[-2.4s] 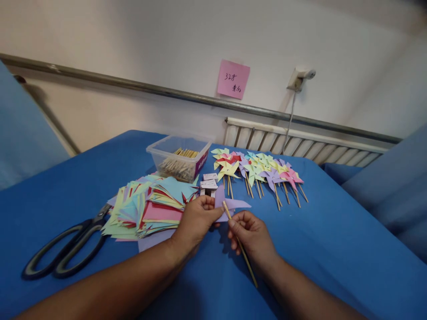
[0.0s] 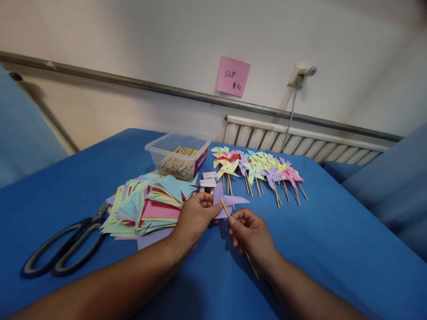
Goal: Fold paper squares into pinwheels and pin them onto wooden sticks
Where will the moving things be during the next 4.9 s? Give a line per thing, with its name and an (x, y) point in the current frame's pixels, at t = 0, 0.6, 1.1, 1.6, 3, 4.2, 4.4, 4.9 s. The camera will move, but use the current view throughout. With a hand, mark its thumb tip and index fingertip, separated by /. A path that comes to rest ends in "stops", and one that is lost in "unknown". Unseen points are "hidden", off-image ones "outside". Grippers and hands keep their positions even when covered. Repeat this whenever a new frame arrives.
purple paper pinwheel: (222, 202) (226, 198) (233, 198) (230, 198) (233, 202) (239, 207) (232, 206) (219, 196)
wooden stick: (240, 239) (242, 236) (244, 236) (240, 241) (252, 224) (247, 232) (246, 231) (260, 207)
left hand: (228, 203)/(219, 203) (226, 205)/(221, 198) (216, 195)/(224, 192) unknown
right hand: (228, 217)/(232, 223) (230, 213)/(234, 222) (238, 205)/(235, 219) (235, 208)/(233, 220) (248, 199)/(242, 207) (237, 211)/(237, 215) (245, 204)/(237, 213) (272, 193)/(252, 207)

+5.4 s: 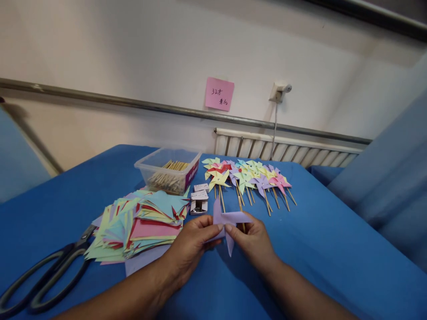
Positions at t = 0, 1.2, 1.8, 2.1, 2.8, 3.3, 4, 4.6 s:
purple paper pinwheel: (223, 222) (210, 210) (207, 207) (206, 208) (216, 217) stops
wooden stick: (243, 223) (251, 216) (236, 281) (223, 278) (238, 266) (235, 263) stops
left hand: (224, 225)/(224, 227) (211, 212)/(212, 212) (207, 210)/(207, 212) (208, 211)/(207, 215) (216, 218)/(216, 224) (216, 219)/(215, 226) stops
right hand: (225, 227)/(225, 220) (262, 202)/(250, 212) (215, 251)/(208, 262) (206, 258)/(205, 251) (221, 228)/(220, 227) (221, 228)/(221, 229) (220, 229)/(223, 231) (220, 230)/(223, 233)

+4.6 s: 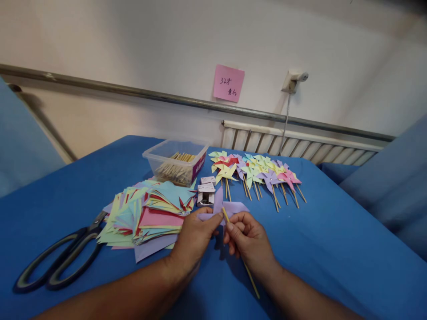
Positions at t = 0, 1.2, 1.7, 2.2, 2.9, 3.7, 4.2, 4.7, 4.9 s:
purple paper pinwheel: (222, 209) (223, 209) (224, 207) (231, 201) (229, 206) (227, 208) (224, 211) (224, 210) (214, 198)
wooden stick: (241, 252) (241, 253) (240, 250) (240, 244) (243, 259) (240, 258) (233, 256) (232, 255) (225, 249)
right hand: (227, 222)/(229, 225) (227, 223)/(230, 228) (228, 220)/(231, 229) (234, 214)/(233, 228) (234, 215)/(226, 225) (229, 220)/(227, 233) (224, 226)/(222, 230) (224, 224)/(221, 229) (215, 240)/(220, 240)

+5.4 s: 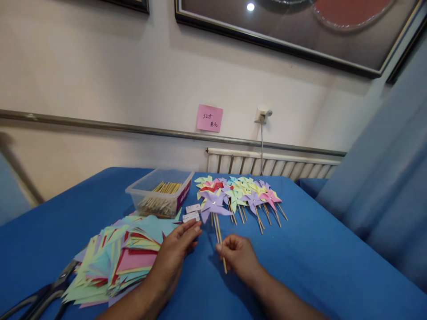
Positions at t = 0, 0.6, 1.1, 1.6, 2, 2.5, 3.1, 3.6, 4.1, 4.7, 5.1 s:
purple paper pinwheel: (214, 204) (225, 198) stops
wooden stick: (220, 240) (230, 224) (230, 223) (229, 225) stops
light blue paper square: (157, 228) (157, 228) (157, 228) (157, 228) (157, 228) (157, 228) (157, 228) (171, 230) (171, 228) (170, 224) (169, 222)
left hand: (202, 227)/(199, 221) (211, 242)/(209, 237) (214, 249)/(213, 244) (217, 256)/(218, 254) (215, 262)/(221, 264) (178, 236)/(181, 223) (175, 239)/(168, 233) (177, 236)/(167, 235) (176, 235)/(167, 238) (172, 225)/(165, 237) (170, 224)/(163, 233)
right hand: (214, 244)/(222, 253) (230, 226)/(231, 232) (230, 229)/(232, 231) (231, 228)/(232, 234) (233, 230)/(231, 234) (210, 271)/(208, 274) (210, 270)/(209, 275) (210, 273)/(208, 276) stops

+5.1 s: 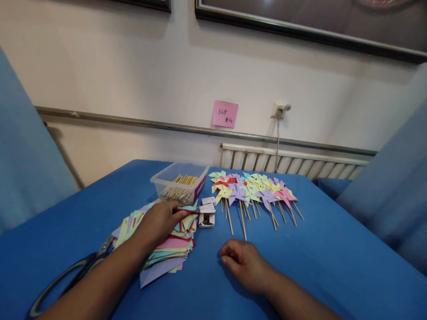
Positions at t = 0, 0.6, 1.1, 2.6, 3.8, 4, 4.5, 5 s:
light blue paper square: (187, 209) (180, 210) (190, 199) (228, 228) (223, 236) (221, 230) (222, 234) (225, 233)
left hand: (188, 210)/(182, 218) (182, 200)/(175, 215) (185, 205)/(187, 201) (222, 228)/(218, 227) (221, 229)/(222, 227) (219, 227)/(219, 223) (222, 231)/(221, 230) (226, 235)/(225, 237)
right hand: (225, 260)/(221, 261) (225, 261)/(221, 261) (222, 256)/(222, 261) (240, 227)/(239, 227) (231, 238)/(234, 235) (235, 241)/(240, 216) (230, 257)/(220, 250) (229, 244)/(233, 248)

